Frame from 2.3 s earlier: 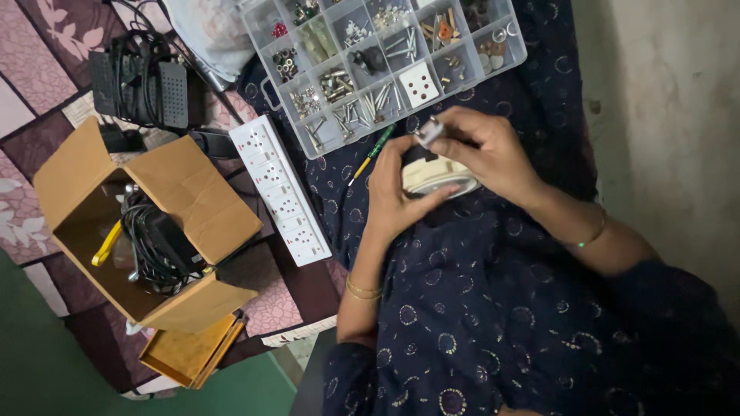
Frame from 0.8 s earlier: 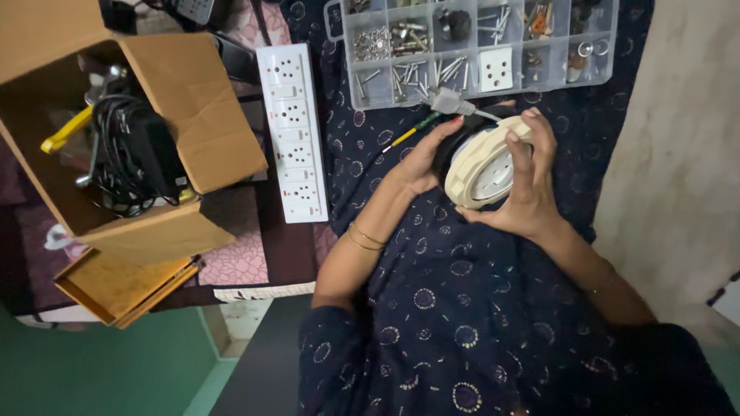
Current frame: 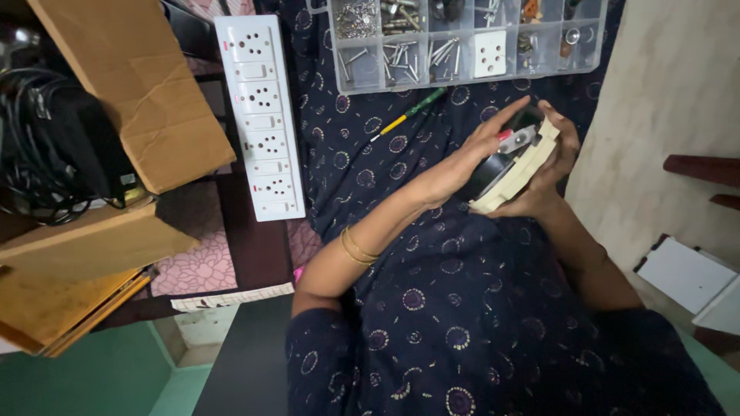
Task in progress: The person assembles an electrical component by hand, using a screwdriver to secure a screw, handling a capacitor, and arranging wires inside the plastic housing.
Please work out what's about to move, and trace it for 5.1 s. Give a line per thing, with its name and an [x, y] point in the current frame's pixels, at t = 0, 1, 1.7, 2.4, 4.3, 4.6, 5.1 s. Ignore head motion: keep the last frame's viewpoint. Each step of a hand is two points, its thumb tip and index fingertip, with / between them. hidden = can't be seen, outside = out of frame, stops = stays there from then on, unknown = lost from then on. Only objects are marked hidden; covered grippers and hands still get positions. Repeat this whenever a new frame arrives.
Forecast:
round black and cream extension cord reel: [509, 165] [504, 156] [500, 155] [489, 155] [520, 186] [513, 170] [516, 164]
left hand: [500, 139]/[522, 101] [486, 125]/[519, 100] [478, 133]/[516, 101] [460, 123]/[510, 99] [471, 201]/[548, 142] [465, 168]/[537, 112] [494, 153]/[535, 110]
right hand: [472, 204]/[543, 125] [465, 204]/[562, 126] [459, 202]/[561, 133] [455, 207]/[536, 138] [512, 199]/[551, 163] [488, 207]/[557, 169] [480, 209]/[563, 140]

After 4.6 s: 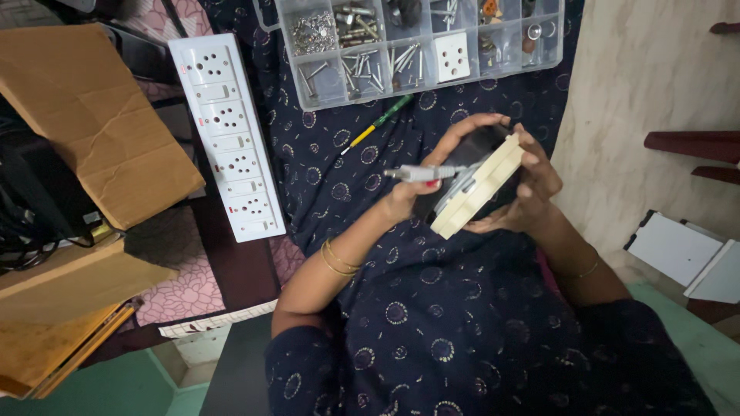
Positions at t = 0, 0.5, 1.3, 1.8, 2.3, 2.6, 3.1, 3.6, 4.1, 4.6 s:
round black and cream extension cord reel: [474, 181] [477, 174] [478, 176] [478, 173] [475, 174] [470, 174] [472, 170] [475, 170] [468, 172] [464, 159]
left hand: [426, 186]/[492, 122] [454, 166]/[491, 118] [462, 169]/[495, 110] [457, 168]/[493, 109] [454, 154]/[492, 109] [448, 147]/[490, 105] [449, 150]/[489, 108] [464, 167]/[488, 99] [458, 158]/[485, 104] [476, 177]/[453, 121]
right hand: [456, 216]/[515, 179] [448, 218]/[518, 150] [454, 217]/[506, 148] [452, 230]/[513, 139] [457, 230]/[507, 132] [456, 221]/[493, 136] [455, 221]/[494, 136] [457, 221]/[501, 135] [454, 218]/[494, 138] [435, 212]/[482, 135]

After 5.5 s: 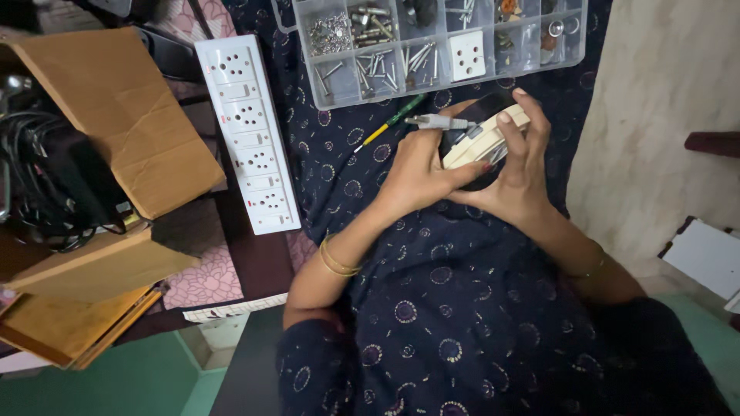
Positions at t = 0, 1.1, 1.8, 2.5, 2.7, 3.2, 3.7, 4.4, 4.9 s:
round black and cream extension cord reel: [483, 136] [489, 145] [482, 140] [484, 145] [496, 145] [494, 148] [459, 134] [434, 132] [463, 153]
left hand: [485, 168]/[473, 100] [463, 125]/[492, 102] [484, 174]/[480, 124] [471, 182]/[479, 126] [468, 194]/[477, 126] [475, 209]/[451, 113] [437, 159]/[391, 110] [397, 150]/[403, 90] [436, 181]/[423, 114]
right hand: [442, 189]/[502, 118] [445, 193]/[534, 116] [460, 185]/[525, 115] [575, 129]/[520, 86] [595, 119]/[517, 105] [560, 136]/[548, 107] [505, 197]/[541, 107] [457, 257]/[485, 186] [499, 171]/[497, 113]

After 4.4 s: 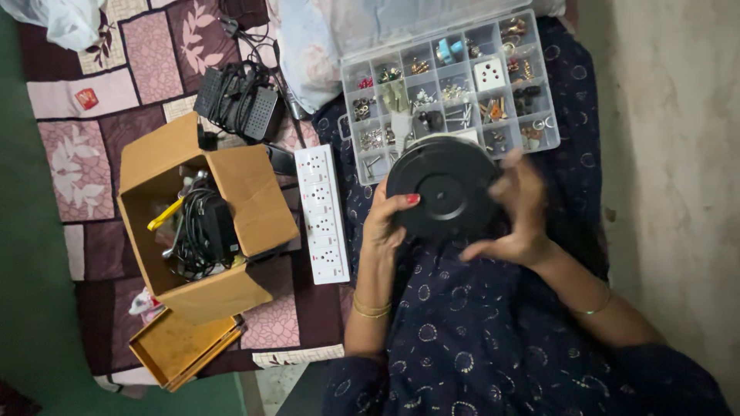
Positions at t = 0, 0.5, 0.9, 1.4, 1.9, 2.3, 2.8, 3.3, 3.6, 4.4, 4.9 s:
round black and cream extension cord reel: [443, 188] [459, 199] [379, 199] [352, 216] [393, 225] [419, 220] [438, 219] [443, 223] [442, 220] [444, 207] [435, 208]
left hand: [414, 200]/[419, 163] [441, 219]/[432, 176] [329, 198]/[337, 180] [298, 208]/[314, 195] [340, 202]/[358, 197] [373, 199]/[384, 199] [436, 222]/[418, 195] [444, 242]/[436, 204] [444, 233]/[436, 202] [431, 214]/[424, 190] [417, 214]/[417, 196]
right hand: [451, 268]/[462, 212] [482, 207]/[482, 171] [521, 166]/[486, 161] [445, 218]/[441, 199] [464, 157]/[464, 151] [443, 159]/[452, 153] [437, 160]/[447, 152] [445, 249]/[455, 203] [444, 238]/[456, 201] [449, 197]/[455, 166] [459, 203]/[453, 164]

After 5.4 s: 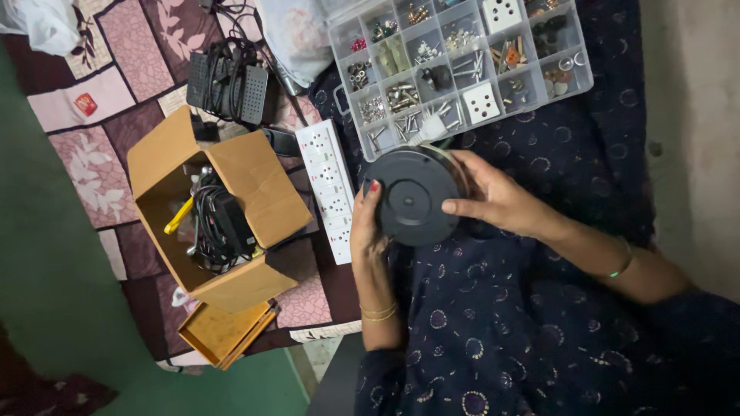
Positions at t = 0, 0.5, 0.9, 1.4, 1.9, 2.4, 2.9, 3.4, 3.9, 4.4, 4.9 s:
round black and cream extension cord reel: [415, 194] [375, 210] [357, 211] [408, 187] [406, 189] [415, 193] [395, 218] [393, 206] [402, 201] [423, 194] [434, 197]
left hand: [375, 184]/[387, 171] [361, 186]/[395, 168] [363, 181]/[380, 171] [369, 188]/[376, 168] [387, 200]/[380, 167] [408, 216]/[381, 178] [372, 224]/[378, 183] [374, 217]/[373, 175] [382, 210]/[381, 172] [412, 203]/[401, 164] [421, 206]/[414, 168]
right hand: [446, 206]/[436, 155] [445, 259]/[423, 200] [436, 264]/[418, 242] [432, 216]/[447, 148] [434, 222]/[443, 160] [439, 218]/[448, 163] [455, 170]/[448, 148] [437, 123]/[441, 116] [442, 118]/[446, 116] [450, 158]/[449, 149] [440, 166]/[440, 157]

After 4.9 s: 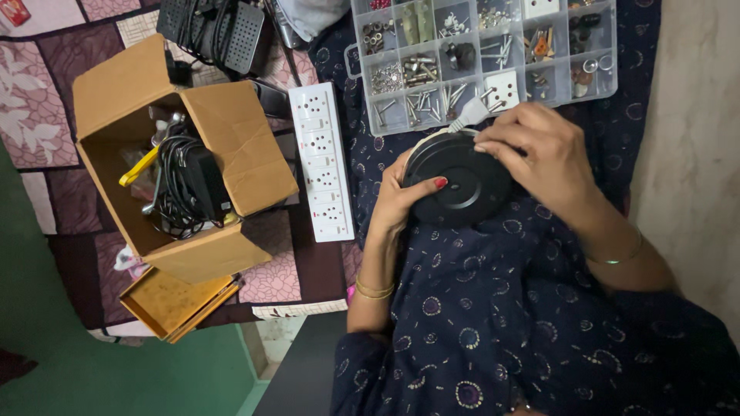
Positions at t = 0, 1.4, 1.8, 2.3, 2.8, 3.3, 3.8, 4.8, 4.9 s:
round black and cream extension cord reel: [458, 178] [378, 151] [391, 147] [372, 150] [462, 165] [473, 160] stops
green and yellow screwdriver: [455, 136] [455, 136] [455, 136] [443, 148] [621, 134] [540, 139] [519, 142] stops
left hand: [443, 186]/[440, 144] [358, 163]/[352, 146] [375, 158]/[360, 141] [353, 163]/[342, 141] [446, 174]/[438, 135] [461, 166]/[454, 127] stops
right hand: [480, 144]/[483, 135] [474, 99]/[479, 91] [476, 101]/[471, 97] [453, 168]/[435, 148] [624, 137]/[653, 121] [545, 140]/[565, 132] [527, 151]/[541, 141] [524, 147]/[540, 142] [526, 147]/[546, 139]

